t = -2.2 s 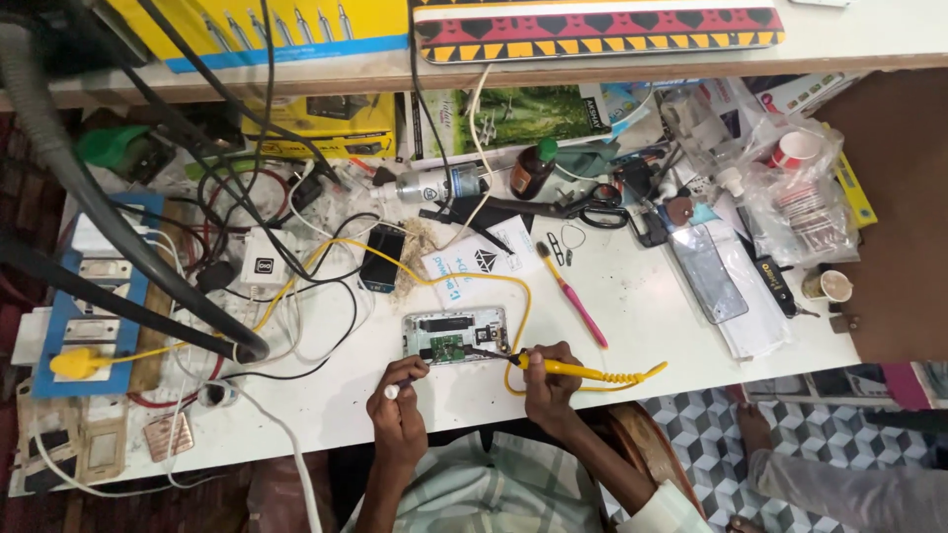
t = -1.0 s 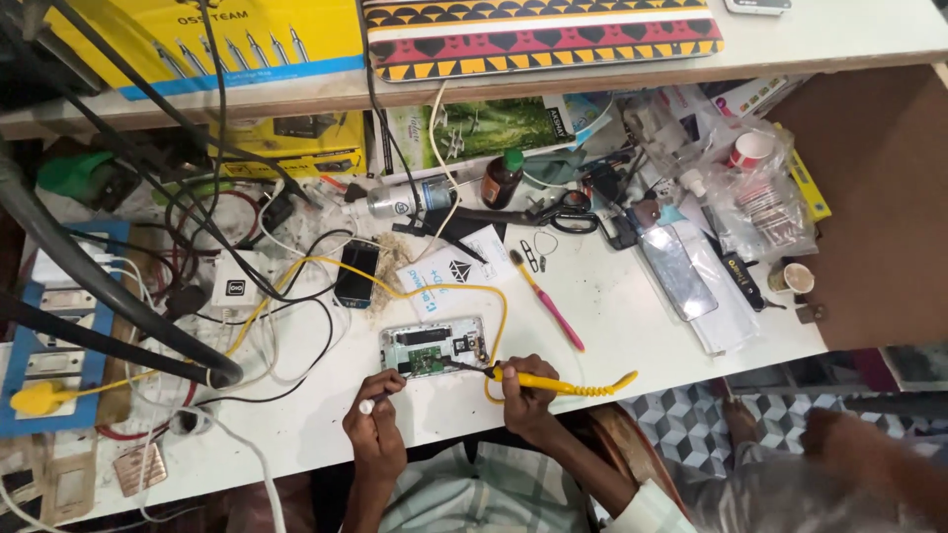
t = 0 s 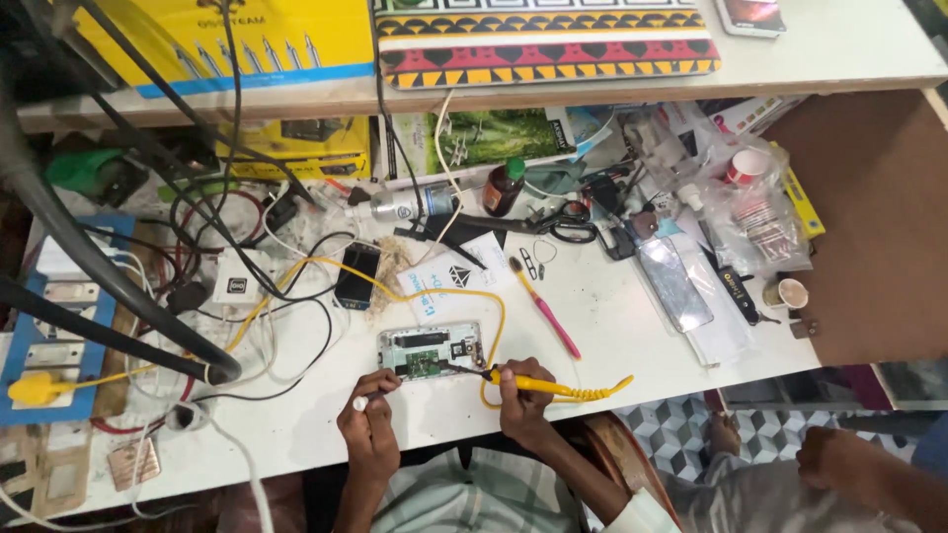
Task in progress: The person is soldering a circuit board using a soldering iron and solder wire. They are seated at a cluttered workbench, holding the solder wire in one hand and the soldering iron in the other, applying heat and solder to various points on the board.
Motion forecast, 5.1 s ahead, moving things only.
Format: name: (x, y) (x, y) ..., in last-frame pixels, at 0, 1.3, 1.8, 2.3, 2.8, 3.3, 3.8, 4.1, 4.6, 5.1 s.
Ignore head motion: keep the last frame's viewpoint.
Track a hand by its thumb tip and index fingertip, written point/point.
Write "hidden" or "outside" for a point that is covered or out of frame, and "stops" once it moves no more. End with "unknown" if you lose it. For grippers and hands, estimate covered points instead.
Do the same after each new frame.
small screwdriver with white cap: (370, 398) (368, 392) (369, 402) (370, 401) (371, 405) (447, 494) (366, 430) (358, 388) (368, 385) (374, 389)
left hand: (377, 390)/(392, 387) (373, 395)/(387, 390) (375, 395)/(389, 392) (376, 396)/(391, 389) (377, 397)/(390, 389) (451, 445)/(438, 428) (363, 426)/(385, 412) (355, 389)/(374, 379) (370, 380)/(382, 378) (378, 385)/(391, 380)

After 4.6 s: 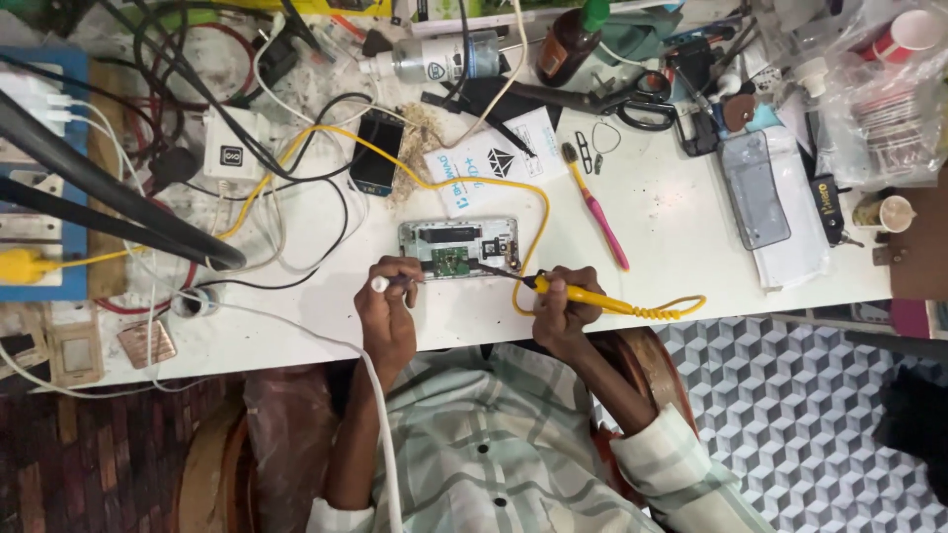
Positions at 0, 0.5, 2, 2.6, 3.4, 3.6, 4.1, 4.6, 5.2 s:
small screwdriver with white cap: (393, 281) (399, 286) (400, 287) (399, 285) (399, 287) (407, 290) (405, 291) (405, 283) (413, 291)
left hand: (395, 277)/(407, 274) (404, 282)/(418, 277) (403, 282)/(422, 277) (404, 282)/(421, 276) (405, 281)/(421, 276) (409, 285)/(425, 279) (407, 289)/(422, 278) (408, 280)/(422, 274) (415, 286)/(429, 281)
right hand: (559, 279)/(555, 284) (556, 279)/(557, 282) (553, 285)/(554, 289) (553, 283)/(553, 289) (561, 287)/(560, 284) (556, 280)/(560, 280) (563, 275)/(568, 274) (572, 267)/(576, 269) (580, 275)/(580, 273)

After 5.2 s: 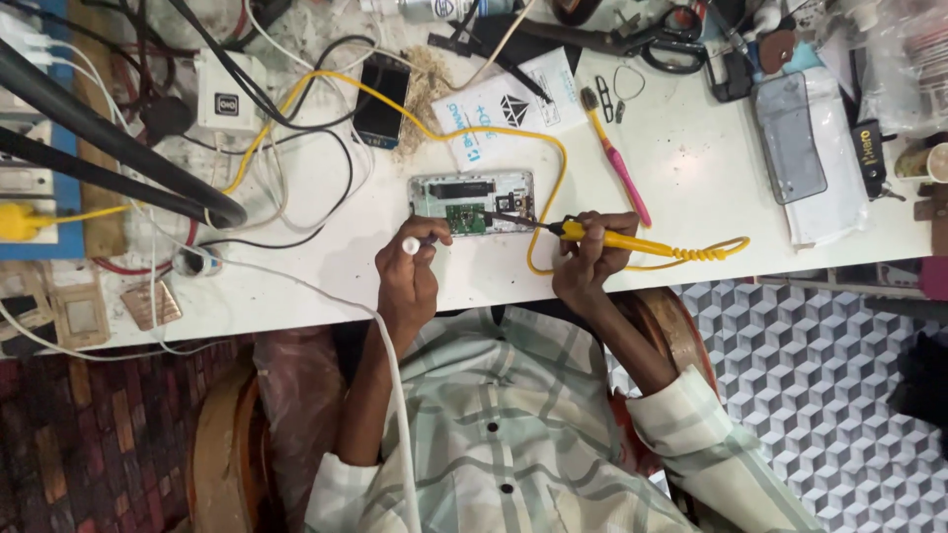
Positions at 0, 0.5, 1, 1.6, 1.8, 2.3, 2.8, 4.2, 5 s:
yellow soldering iron: (609, 238) (607, 237) (622, 227) (612, 219) (610, 221) (604, 225) (604, 228) (600, 219) (600, 214)
small screwdriver with white cap: (421, 243) (418, 235) (406, 228) (411, 227) (410, 228) (407, 230) (403, 228) (415, 239) (412, 236)
left hand: (423, 238)/(438, 233) (419, 235)/(440, 228) (411, 227)/(432, 220) (416, 227)/(435, 219) (417, 225)/(435, 216) (412, 224)/(431, 216) (409, 224)/(429, 215) (417, 236)/(431, 230) (421, 236)/(435, 231)
right hand: (597, 227)/(597, 225) (590, 223)/(591, 225) (615, 215)/(614, 214) (598, 210)/(597, 209) (593, 209)/(592, 211) (592, 214)/(588, 215) (586, 212)/(585, 219) (583, 202)/(576, 215) (583, 199)/(574, 211)

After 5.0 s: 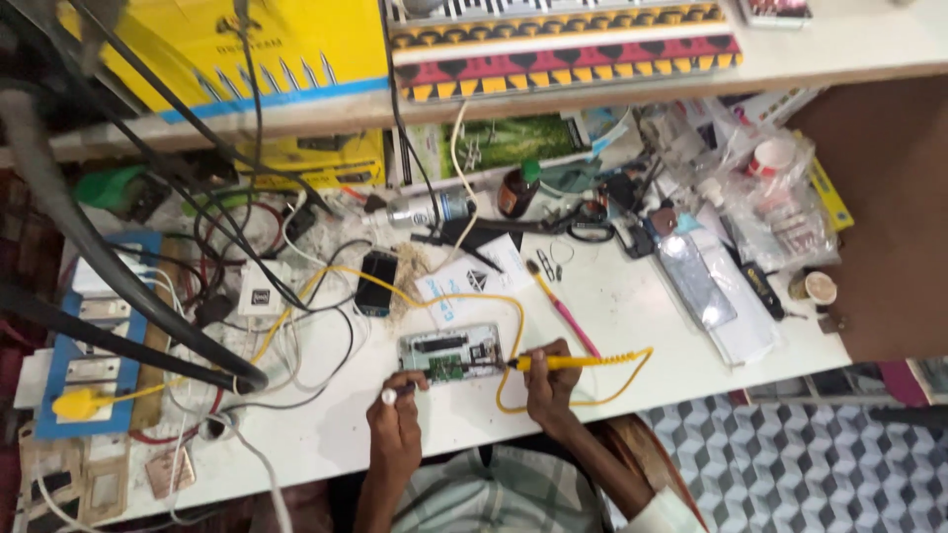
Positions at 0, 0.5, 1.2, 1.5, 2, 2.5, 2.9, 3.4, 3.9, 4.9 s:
right hand: (538, 352)/(533, 362) (539, 347)/(536, 358) (541, 349)/(536, 360) (539, 355)/(537, 364) (539, 351)/(536, 361) (536, 353)/(532, 363) (538, 350)/(534, 360) (535, 352)/(529, 362) (536, 359)/(532, 367) (561, 351)/(560, 347)

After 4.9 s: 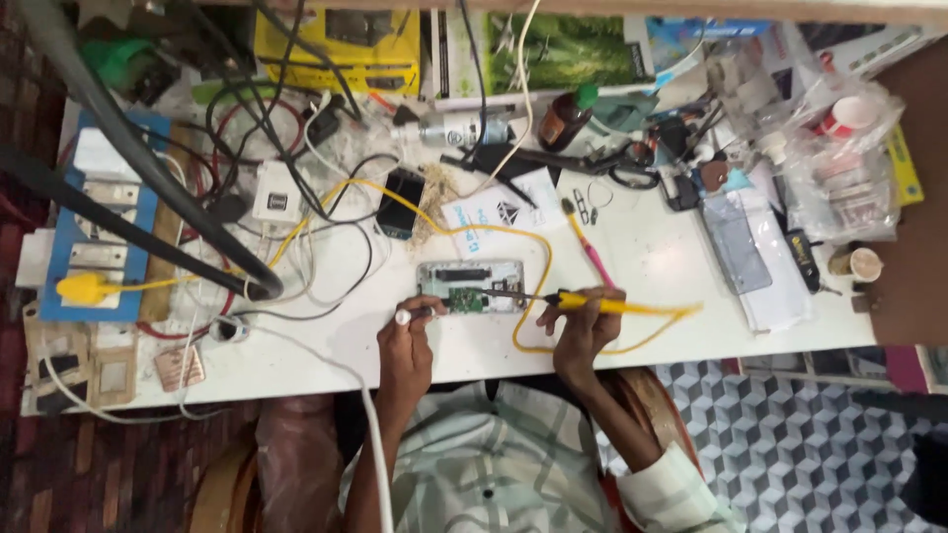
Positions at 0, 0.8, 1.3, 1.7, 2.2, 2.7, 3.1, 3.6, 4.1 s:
yellow soldering iron: (592, 303) (592, 305) (586, 308) (590, 308) (588, 314) (582, 315) (574, 328) (575, 336) (575, 336)
small screwdriver with white cap: (415, 314) (420, 316) (408, 334) (413, 324) (416, 324) (410, 321) (406, 322) (406, 336) (413, 336)
left hand: (417, 318)/(434, 307) (423, 322)/(438, 312) (414, 326)/(428, 318) (419, 326)/(432, 318) (418, 322)/(433, 315) (416, 319)/(429, 313) (414, 318)/(424, 312) (414, 326)/(434, 320) (416, 333)/(433, 328)
right hand: (591, 301)/(588, 296) (578, 307)/(580, 296) (580, 300)/(596, 287) (582, 303)/(597, 296) (578, 303)/(586, 304) (571, 306)/(580, 305) (561, 321)/(573, 321) (569, 319)/(567, 313) (551, 328)/(571, 326)

